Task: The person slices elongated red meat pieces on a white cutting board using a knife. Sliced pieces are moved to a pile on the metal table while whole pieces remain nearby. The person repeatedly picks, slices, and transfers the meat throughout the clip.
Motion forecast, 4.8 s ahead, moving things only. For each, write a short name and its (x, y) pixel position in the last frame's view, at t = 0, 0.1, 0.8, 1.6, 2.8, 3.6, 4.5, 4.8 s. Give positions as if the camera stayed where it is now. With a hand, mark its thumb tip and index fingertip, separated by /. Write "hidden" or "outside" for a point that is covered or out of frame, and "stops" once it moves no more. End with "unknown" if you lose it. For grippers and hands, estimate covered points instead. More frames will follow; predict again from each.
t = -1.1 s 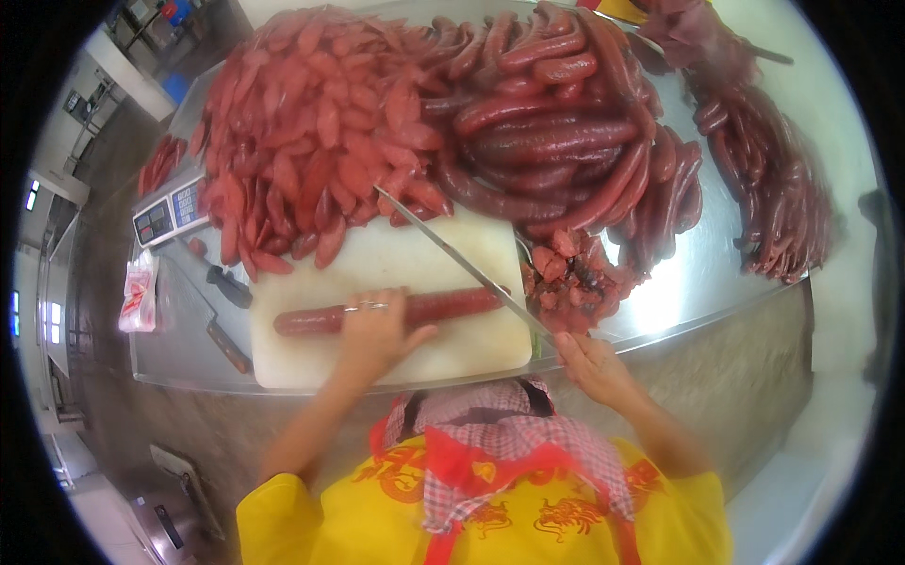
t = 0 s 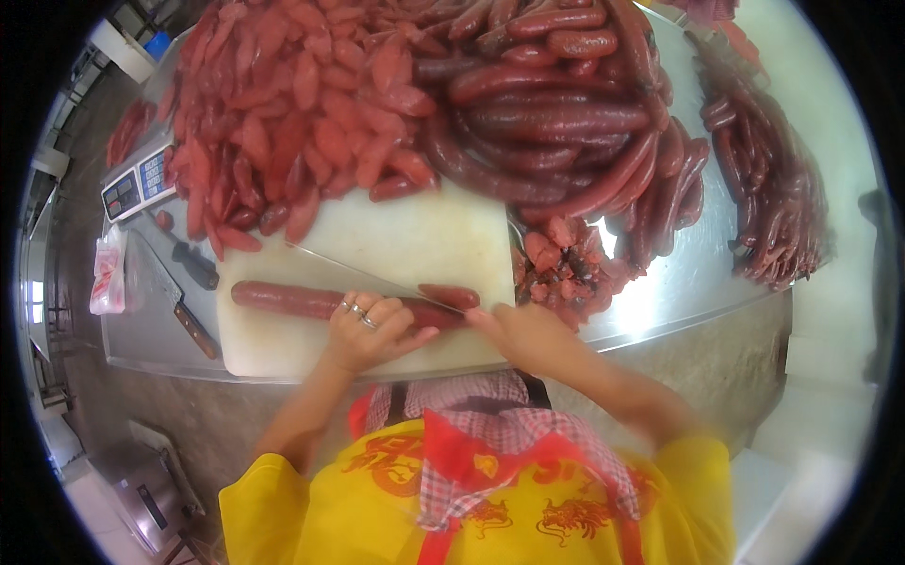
long-bladed slicing knife: (403, 288) (417, 293) (443, 313) (469, 349) (490, 345) (413, 313) (388, 315) (400, 325)
long red sausage: (351, 304) (350, 303) (323, 295) (309, 297) (352, 306) (333, 306) (317, 305) (309, 306)
left hand: (428, 323)/(403, 323) (429, 323)/(404, 323) (396, 321)/(396, 311) (386, 326)/(377, 314) (405, 335)/(401, 321) (389, 329)/(376, 316) (351, 327)/(340, 316) (355, 329)/(344, 318)
right hand: (485, 327)/(503, 331) (492, 338)/(512, 337) (541, 362)/(551, 361) (552, 403)/(580, 404) (581, 390)/(605, 395) (476, 351)/(511, 361) (473, 368)/(494, 358) (471, 368)/(503, 372)

